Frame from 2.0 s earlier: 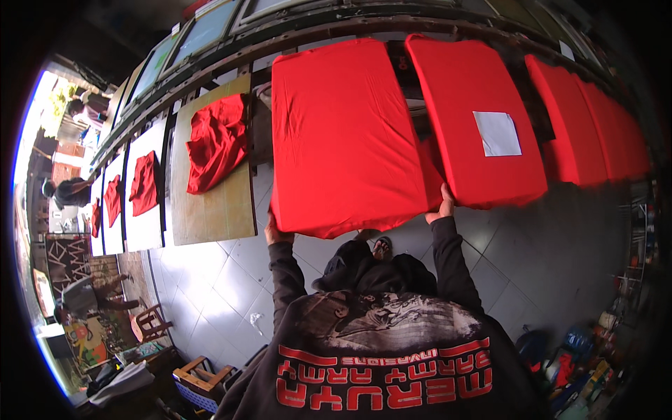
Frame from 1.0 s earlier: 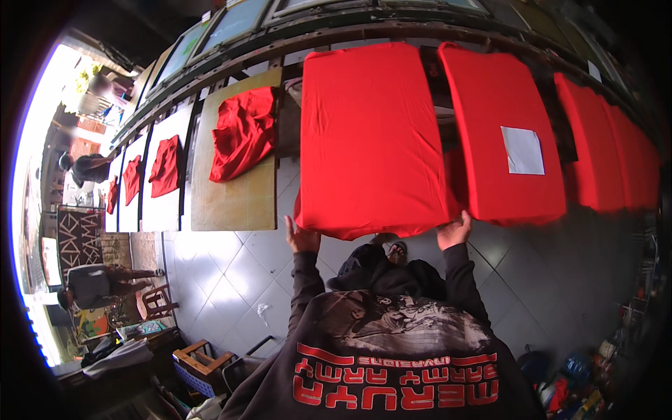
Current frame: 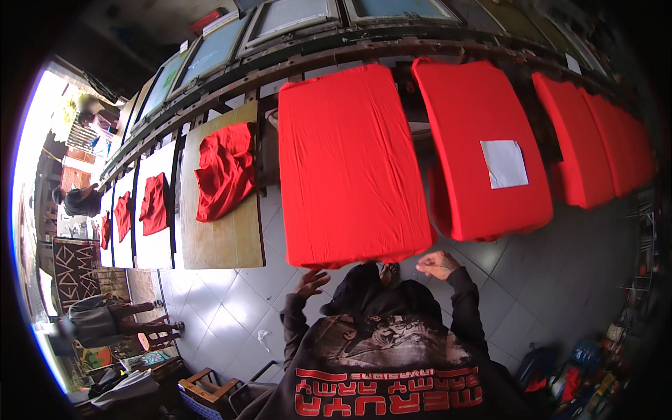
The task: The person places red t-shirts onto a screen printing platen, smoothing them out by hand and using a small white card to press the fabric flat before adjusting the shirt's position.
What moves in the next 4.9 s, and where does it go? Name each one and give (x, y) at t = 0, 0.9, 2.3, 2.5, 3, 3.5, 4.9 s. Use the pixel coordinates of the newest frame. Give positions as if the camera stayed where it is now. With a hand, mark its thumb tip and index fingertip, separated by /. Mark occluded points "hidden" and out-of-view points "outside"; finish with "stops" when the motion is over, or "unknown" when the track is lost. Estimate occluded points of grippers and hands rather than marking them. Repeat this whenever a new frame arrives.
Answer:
red t-shirt: (352, 164) (360, 178) (351, 171) (349, 168) (351, 162) (355, 166) (350, 163)
left hand: (324, 274)/(321, 266) (286, 95)/(283, 101) (293, 238)/(304, 227) (280, 240)/(290, 230) (272, 240)/(277, 230) (300, 262)/(311, 256) (324, 254)/(317, 247)
right hand: (420, 266)/(423, 266) (394, 75)/(404, 83) (449, 240)/(435, 246) (452, 222)/(441, 217) (454, 222)/(444, 216) (445, 242)/(435, 236) (400, 246)/(406, 234)

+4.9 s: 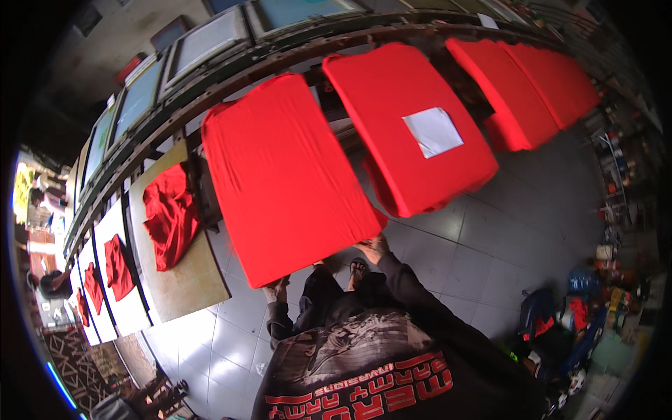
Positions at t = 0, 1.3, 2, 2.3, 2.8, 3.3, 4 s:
red t-shirt: (284, 181) (268, 162) (265, 159) (271, 164) (278, 172) (271, 165) (275, 171)
left hand: (284, 274)/(276, 269) (204, 133)/(206, 139) (205, 136)/(206, 142) (216, 166)/(224, 167) (226, 197)/(237, 198) (207, 164)/(220, 163) (205, 138)/(199, 143)
right hand: (353, 244)/(355, 231) (317, 80)/(323, 82) (306, 80)/(313, 83) (340, 99)/(334, 109) (342, 126)/(339, 136) (333, 100)/(339, 109) (342, 79)/(346, 78)

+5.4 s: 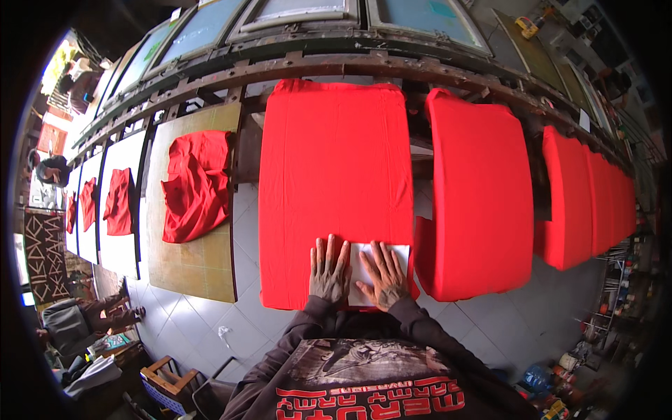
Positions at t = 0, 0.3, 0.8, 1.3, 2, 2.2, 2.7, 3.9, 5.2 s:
small white card: (378, 275) (379, 165) (375, 172) (354, 258) (318, 230) (308, 284) (288, 139) (298, 270) (355, 120)
left hand: (349, 268)/(344, 243) (353, 278)/(340, 251) (355, 275)/(338, 247) (228, 240)/(206, 229) unknown
right hand: (362, 282)/(366, 251) (367, 180)/(372, 149) (364, 189)/(367, 157) (341, 271)/(341, 238) (318, 253)/(314, 221) (315, 310)/(298, 281) (291, 153)/(294, 124) (292, 273)/(314, 253) (344, 121)/(366, 102)

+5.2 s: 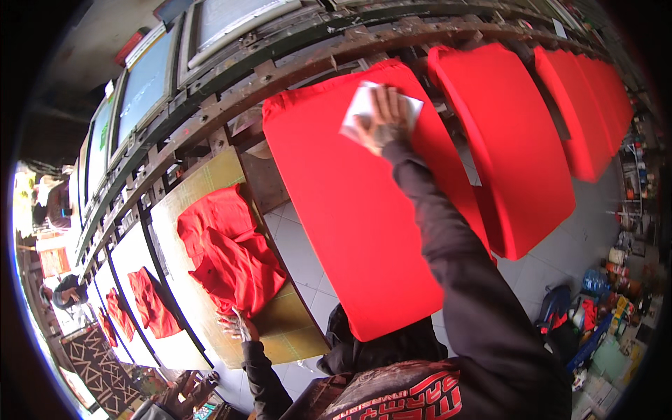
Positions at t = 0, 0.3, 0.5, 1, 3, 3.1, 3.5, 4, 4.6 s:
small white card: (381, 115) (321, 179) (391, 305) (320, 132) (410, 257) stops
red t-shirt: (229, 254) (229, 254) (229, 254) (229, 254) (161, 315) (155, 303) (69, 208) (238, 329) (255, 273)
left hand: (231, 311)/(215, 313) (229, 310)/(213, 311) (235, 304)/(219, 303) (246, 293)/(227, 298) (85, 346)/(79, 330) (75, 331)/(70, 316) unknown
right hand: (359, 118)/(374, 89) (298, 205)/(297, 168) (372, 316)/(366, 286) (306, 139)/(303, 108) (204, 419)/(166, 397) (183, 372)/(149, 337) unknown

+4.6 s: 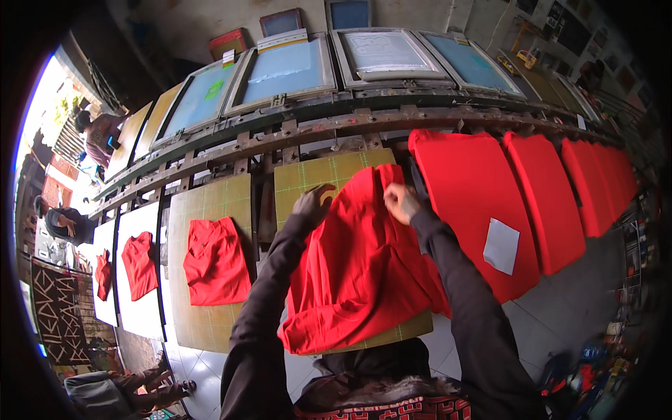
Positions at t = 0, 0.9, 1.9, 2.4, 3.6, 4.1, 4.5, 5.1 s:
red t-shirt: (357, 262) (383, 313) outside (472, 377) (361, 334) (351, 280) (351, 251) (354, 252)
left hand: (331, 201)/(331, 190) (341, 357)/(340, 351) outside outside/(316, 417) (276, 328)/(279, 332) (256, 240)/(260, 239) (266, 160)/(267, 165) (276, 159)/(274, 153)
right hand: (388, 199)/(388, 196) (498, 321)/(501, 317) unknown

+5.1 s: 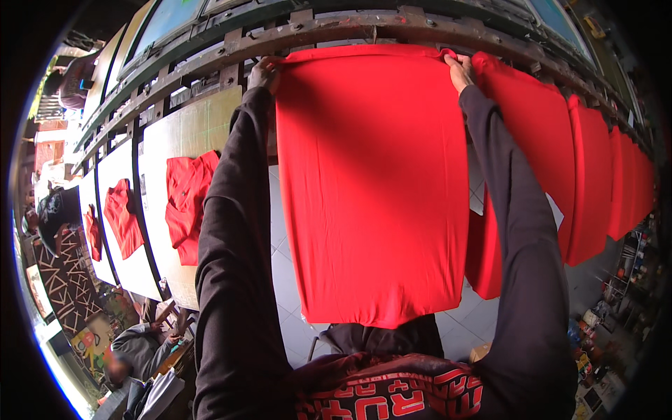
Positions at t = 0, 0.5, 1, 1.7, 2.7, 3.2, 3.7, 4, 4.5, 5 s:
left hand: (278, 64)/(275, 56) (293, 289)/(287, 280) (266, 291)/(272, 274) (284, 286)/(288, 272) (348, 314)/(345, 312) (312, 304)/(319, 289) (287, 277)/(285, 260) (283, 282)/(286, 264) (296, 271)/(295, 260) (269, 116)/(271, 114)
right hand: (447, 53)/(457, 53) (467, 283)/(464, 279) (470, 277)/(465, 266) (465, 263)/(454, 253) (427, 305)/(426, 302) (448, 294)/(435, 284) (472, 269)/(468, 257) (473, 267)/(468, 256) (459, 268)/(445, 266) (459, 115)/(459, 120)

